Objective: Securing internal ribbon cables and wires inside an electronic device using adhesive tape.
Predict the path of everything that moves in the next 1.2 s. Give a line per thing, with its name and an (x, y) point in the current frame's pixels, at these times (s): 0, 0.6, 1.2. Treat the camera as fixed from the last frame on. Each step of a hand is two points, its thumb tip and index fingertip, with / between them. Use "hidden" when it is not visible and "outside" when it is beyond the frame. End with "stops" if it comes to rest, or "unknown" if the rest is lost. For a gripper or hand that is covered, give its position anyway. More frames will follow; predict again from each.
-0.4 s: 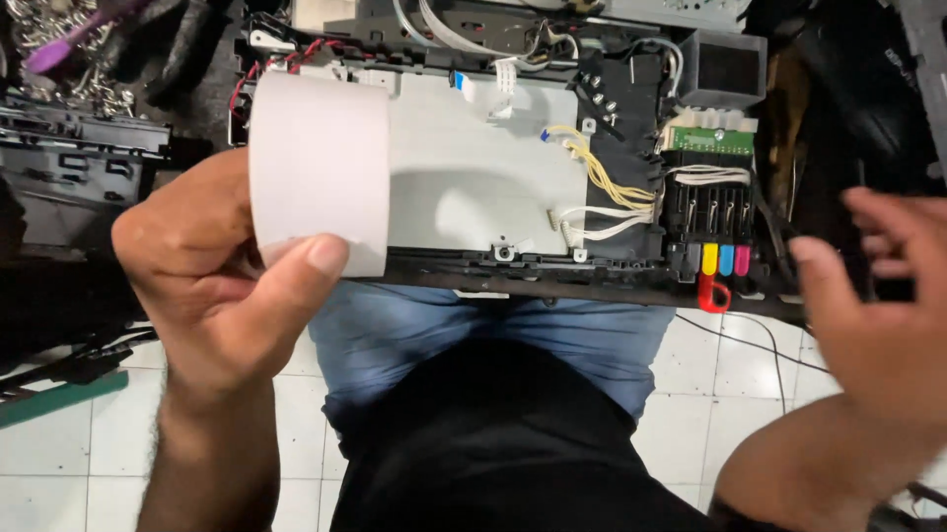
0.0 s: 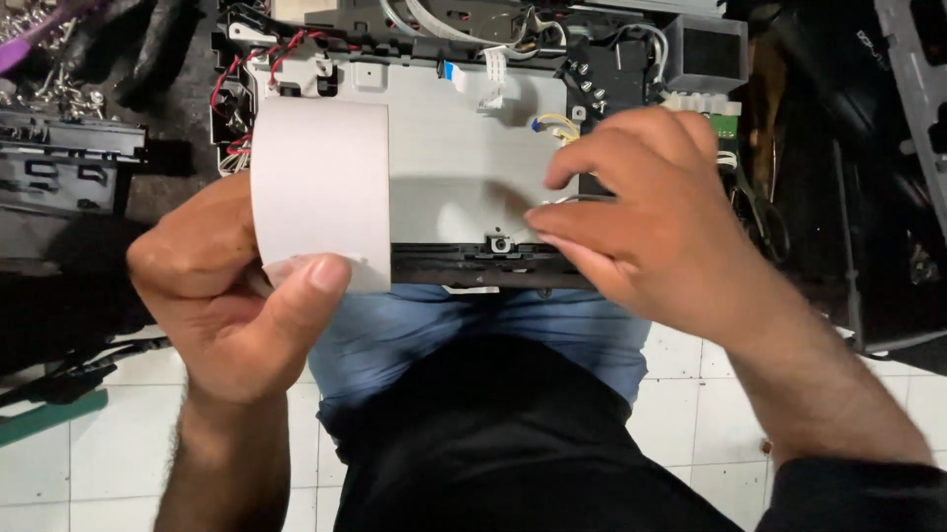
roll of white tape: (321, 194) (336, 186) (348, 183)
left hand: (339, 252)/(253, 315) (346, 244)/(276, 302) (366, 240)/(300, 294)
right hand: (534, 230)/(542, 229) (542, 208)/(549, 201) (543, 214)/(546, 189)

